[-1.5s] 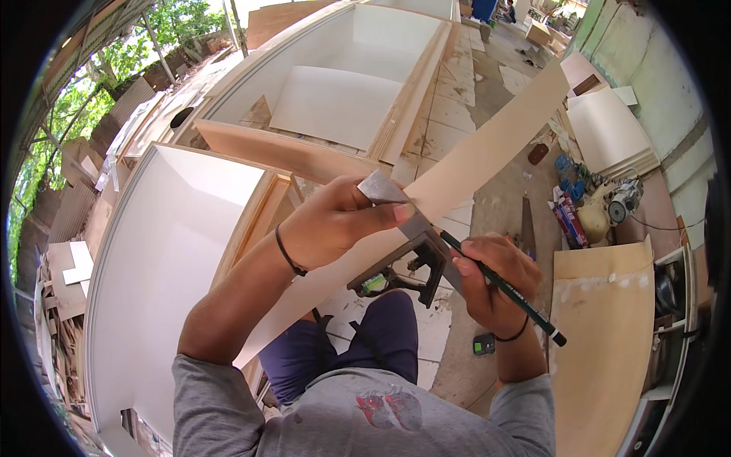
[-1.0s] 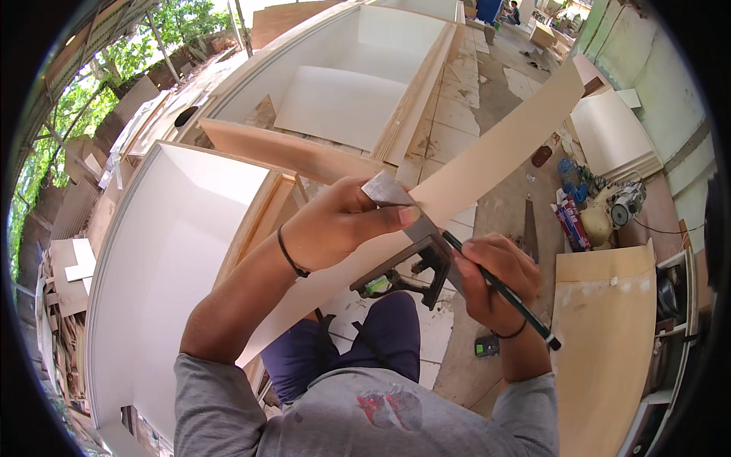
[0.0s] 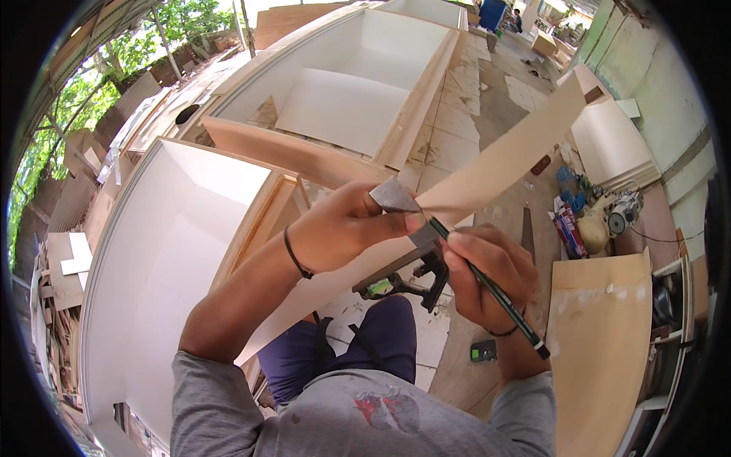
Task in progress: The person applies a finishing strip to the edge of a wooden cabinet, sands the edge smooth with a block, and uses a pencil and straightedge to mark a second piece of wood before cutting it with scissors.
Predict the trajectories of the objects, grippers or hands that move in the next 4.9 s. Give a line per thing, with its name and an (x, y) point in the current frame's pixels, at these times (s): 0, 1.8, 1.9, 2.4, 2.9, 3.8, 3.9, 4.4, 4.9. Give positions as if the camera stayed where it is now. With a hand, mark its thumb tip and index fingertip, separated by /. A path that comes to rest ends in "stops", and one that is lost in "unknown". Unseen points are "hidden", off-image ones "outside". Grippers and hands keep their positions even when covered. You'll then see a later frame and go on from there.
long beige finishing strip: (383, 251) (369, 246) (369, 248) (364, 247) (353, 252) (367, 263) (362, 259) (355, 241) (348, 188)
metal combination square: (425, 243) (417, 245) (412, 245) (408, 239) (406, 239) (428, 281) (448, 292) (439, 301) (432, 309)
left hand: (418, 219)/(420, 227) (397, 218)/(403, 216) (395, 220)/(401, 217) (392, 217)/(394, 218) (396, 212)/(393, 214) (405, 244)/(406, 233) (400, 240)/(401, 226) (372, 218)/(371, 215) (348, 197)/(339, 188)

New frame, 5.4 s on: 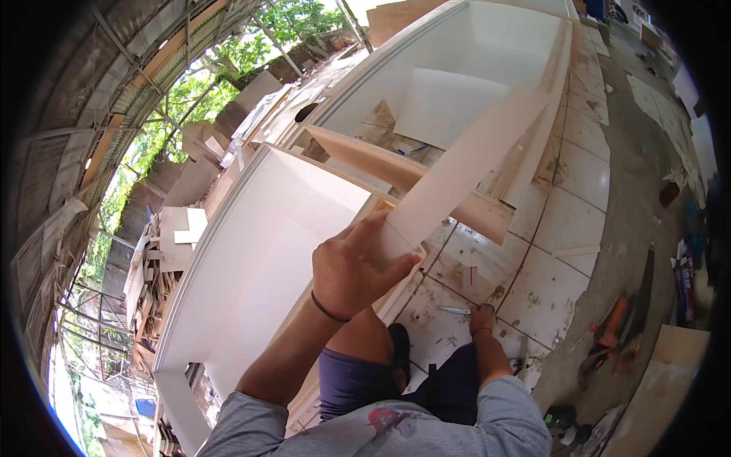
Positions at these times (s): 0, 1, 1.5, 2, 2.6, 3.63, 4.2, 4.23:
long beige finishing strip: (405, 228) (404, 278) (414, 333) (390, 347) (381, 356) (378, 365) stops
blue-handled scissors: (465, 311) (300, 425) outside (297, 451) (290, 451) (303, 452) outside outside
left hand: (411, 260)/(383, 217) (426, 299)/(395, 254) (435, 354)/(412, 302) (411, 372)/(383, 317) (401, 378)/(367, 326) (401, 395)/(362, 337) (403, 399)/(366, 344) (404, 400)/(366, 344)
right hand: (473, 315)/(475, 309) (506, 391)/(479, 349) (449, 448)/(471, 386) outside/(452, 396) outside/(445, 399) outside/(442, 411) stops

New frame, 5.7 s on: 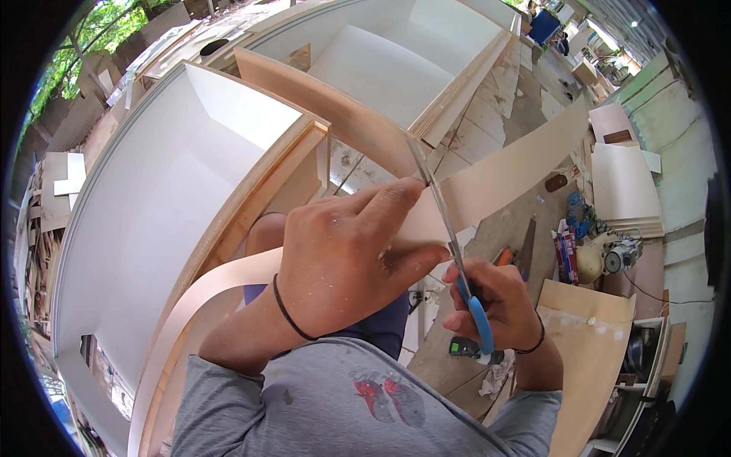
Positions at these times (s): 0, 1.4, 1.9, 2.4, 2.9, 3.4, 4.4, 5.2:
long beige finishing strip: (268, 267) (267, 268) (267, 267) (262, 267) (197, 300) (166, 362) (169, 348) (174, 321)
blue-handled scissors: (459, 265) (459, 271) (457, 270) (488, 271) hidden hidden hidden hidden
left hand: (429, 258)/(410, 191) (435, 264)/(416, 193) (434, 267)/(413, 194) (446, 256)/(434, 198) (446, 230)/(451, 173) (399, 290)/(334, 216) (150, 401)/(164, 388) (151, 386)/(171, 378)
right hand: (440, 328)/(448, 280) (441, 326)/(447, 282) (433, 324)/(447, 282) (462, 260)/(484, 226) (412, 305)/(421, 302) (401, 172)/(374, 151) (298, 52)/(284, 54) (199, 220)/(208, 195)

